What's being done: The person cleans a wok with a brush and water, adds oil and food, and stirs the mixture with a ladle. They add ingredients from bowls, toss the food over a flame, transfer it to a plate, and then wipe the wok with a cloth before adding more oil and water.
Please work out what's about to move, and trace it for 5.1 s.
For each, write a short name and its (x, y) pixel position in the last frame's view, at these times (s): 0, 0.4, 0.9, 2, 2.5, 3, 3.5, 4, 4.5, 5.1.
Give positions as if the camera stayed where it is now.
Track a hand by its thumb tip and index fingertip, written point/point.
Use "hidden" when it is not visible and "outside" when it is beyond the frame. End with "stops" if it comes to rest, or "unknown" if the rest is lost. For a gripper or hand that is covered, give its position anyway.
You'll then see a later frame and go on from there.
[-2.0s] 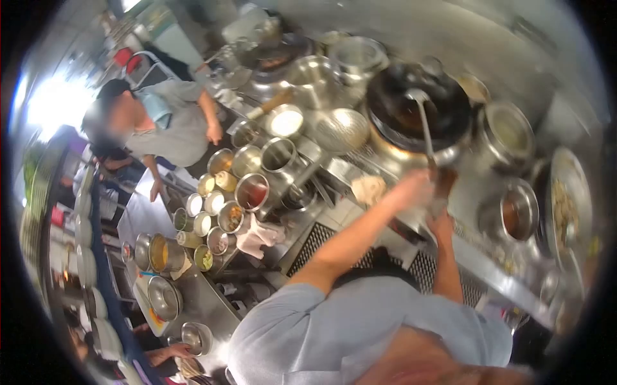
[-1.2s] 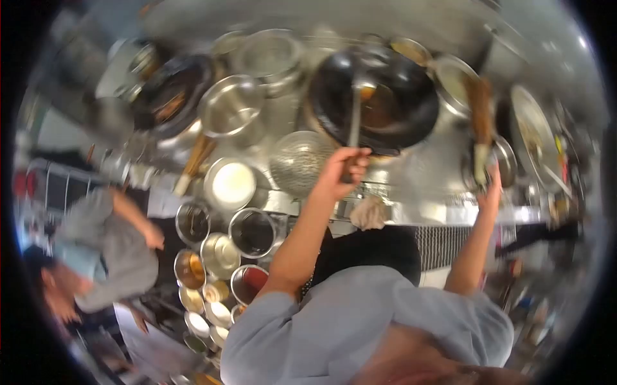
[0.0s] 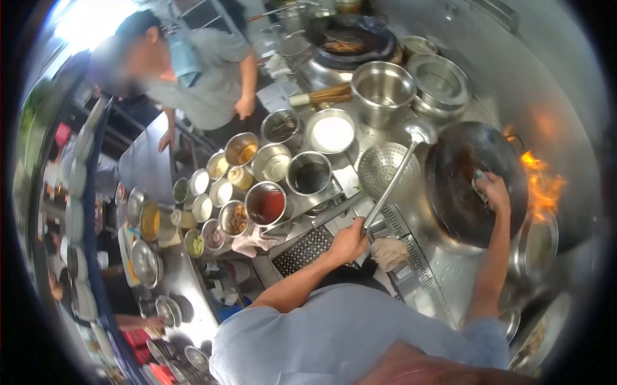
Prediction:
black wok: (477, 183) (477, 183) (477, 179) (471, 188) (512, 204) (471, 190) (478, 186) stops
long steel ladle: (393, 183) (375, 192) stops
bamboo wok brush with grey handle: (477, 181) (497, 201) (477, 189) (478, 283) (491, 268) (541, 247) (473, 212) (475, 213) (478, 229) hidden
left hand: (367, 237)/(362, 223) (355, 232)/(351, 225) (427, 226)/(429, 233) (455, 200)/(451, 214) (492, 261)/(483, 255) (438, 213)/(432, 222) (444, 204)/(444, 214) (446, 208)/(442, 218) (437, 218)/(435, 217) (304, 306)/(300, 300)
right hand: (479, 183)/(483, 177) (497, 201)/(502, 195) (476, 191)/(479, 185) (469, 293)/(476, 291) (480, 265)/(496, 251) (529, 261)/(539, 251) (470, 237)/(474, 217) (470, 226)/(472, 205) (486, 246)/(484, 227) (431, 287)/(449, 280)

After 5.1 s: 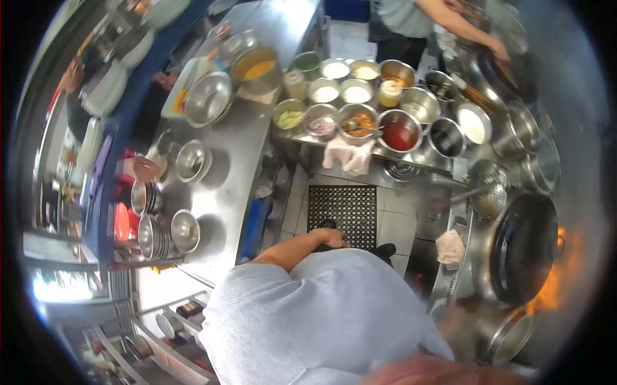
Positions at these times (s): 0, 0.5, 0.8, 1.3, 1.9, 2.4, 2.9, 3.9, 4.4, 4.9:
long steel ladle: (468, 195) (472, 198) (476, 200) (531, 174) (543, 153) (525, 318) outside (512, 312) (495, 337) (507, 301)
small steel bowl: (192, 160) (192, 160) (192, 161) (196, 137) (387, 135) (489, 165) (507, 213) (560, 253) (588, 229) (292, 149)
left hand: (350, 246)/(344, 238) (225, 191)/(219, 182) (198, 175)/(196, 172) (200, 160)/(200, 157) (382, 165)/(385, 159) (477, 167)/(480, 167) (492, 211)/(498, 210) (552, 235)/(552, 239) (582, 212)/(577, 217) (297, 190)/(290, 182)
right hand: (450, 301)/(462, 306) (453, 183)/(447, 191) (439, 199)/(436, 205) (507, 210)/(508, 207) (548, 166)/(548, 171) (505, 324)/(510, 322) outside (484, 327)/(487, 327) (467, 376)/(481, 366) (475, 316)/(481, 311)

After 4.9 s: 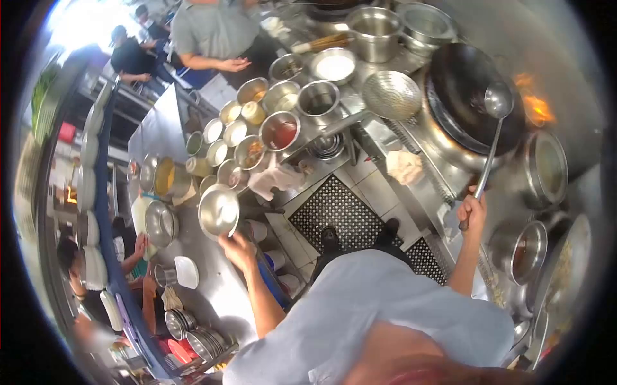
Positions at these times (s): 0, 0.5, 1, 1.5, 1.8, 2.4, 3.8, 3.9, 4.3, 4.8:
black wok: (476, 94) (476, 94) (476, 94) (476, 94) (476, 94) (476, 94) (472, 105) (474, 105) (468, 113) (477, 108)
long steel ladle: (492, 154) (318, 143) (295, 147) (299, 149) (303, 148) (499, 150) (503, 158) (500, 154) (504, 142) (500, 144)
small steel bowl: (219, 212) (203, 270) stops
left hand: (234, 235)/(228, 234) (221, 256)/(206, 256) (264, 279)/(265, 276) (283, 291)/(282, 296) (300, 277)/(296, 284) (345, 230)/(337, 230) (465, 135)/(459, 133) (469, 135)/(463, 133) (456, 150)/(452, 147) (457, 148)/(453, 145)
right hand: (470, 196)/(472, 187) (319, 206)/(319, 192) (282, 163)/(284, 168) (298, 186)/(295, 180) (325, 172)/(310, 174) (518, 217)/(508, 194) (504, 209)/(509, 187) (512, 212)/(514, 187) (512, 193)/(519, 171) (501, 188)/(510, 168)

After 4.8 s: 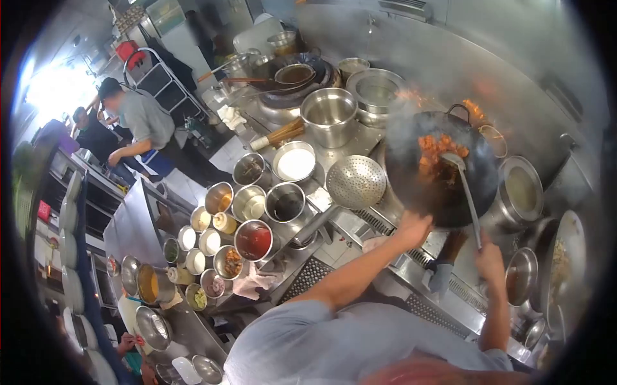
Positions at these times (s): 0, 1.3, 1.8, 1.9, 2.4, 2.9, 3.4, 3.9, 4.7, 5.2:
long steel ladle: (471, 207) (442, 212) stops
left hand: (430, 229)/(426, 227) (327, 343)/(329, 341) (316, 347)/(314, 344) (323, 337)/(321, 336) (334, 326)/(331, 323) (325, 338)/(324, 339) (317, 345)/(317, 345) (313, 356)/(314, 356) (302, 343)/(309, 343) (237, 319)/(242, 321)
right hand: (479, 255)/(485, 231) (394, 298)/(400, 292) (399, 295)/(400, 291) (393, 295)/(396, 288) (392, 292)/(393, 291) (391, 290)/(389, 286) (366, 298)/(364, 294) (401, 282)/(401, 280) (217, 258)/(221, 258) (221, 250)/(226, 254)

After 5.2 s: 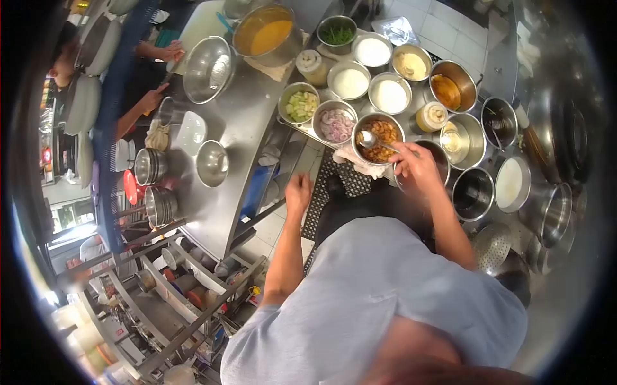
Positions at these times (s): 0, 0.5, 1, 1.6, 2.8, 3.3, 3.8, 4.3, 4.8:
small metal spoon: (378, 142) (385, 151) (460, 254) (453, 292) hidden hidden hidden hidden hidden
white square dish: (192, 133) (192, 133) (192, 133) (192, 133) (192, 133) (207, 144) (216, 178) stops
left hand: (306, 177)/(305, 179) (301, 138)/(302, 135) (312, 158)/(313, 157) (299, 209)/(298, 197) (203, 199)/(199, 194) (233, 237)/(231, 231) (267, 232)/(269, 230) (297, 255)/(300, 253) (349, 299)/(350, 294)
right hand: (402, 148)/(396, 149) (407, 165)/(401, 158) (449, 293)/(455, 278) (454, 325)/(455, 314) (238, 167)/(238, 154) (219, 158)/(222, 157) (226, 189)/(222, 184) (300, 270)/(302, 259) (430, 353)/(442, 361)

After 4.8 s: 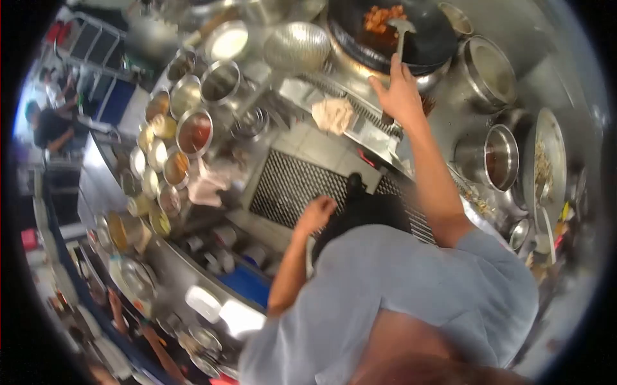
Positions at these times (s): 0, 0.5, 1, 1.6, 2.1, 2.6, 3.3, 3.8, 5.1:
black wok: (393, 29) (393, 29) (393, 29) (393, 29) (393, 29) (393, 29) (393, 29) (393, 29) (384, 43)
long steel ladle: (399, 58) (395, 68) (379, 63) (381, 83) (375, 94) (425, 85) (439, 65) (421, 62) (418, 25)
white cloth with blue stripes: hidden hidden hidden (226, 260) (243, 238) (254, 149) (279, 130) (329, 57) (346, 92)
left hand: (332, 205)/(330, 203) (311, 159)/(312, 158) (248, 255)/(251, 254) (234, 255)/(229, 260) (241, 238)/(242, 235) (232, 160)/(261, 115) (254, 130)/(289, 118) (318, 41)/(338, 51) (355, 87)/(360, 81)
right hand: (378, 80)/(398, 57) (400, 115)/(406, 105) (383, 107)/(388, 102) (383, 110)/(390, 105) (377, 113)/(384, 106) (421, 115)/(423, 105) (435, 76)/(436, 77) (422, 110)/(432, 95) (431, 71)/(437, 63)

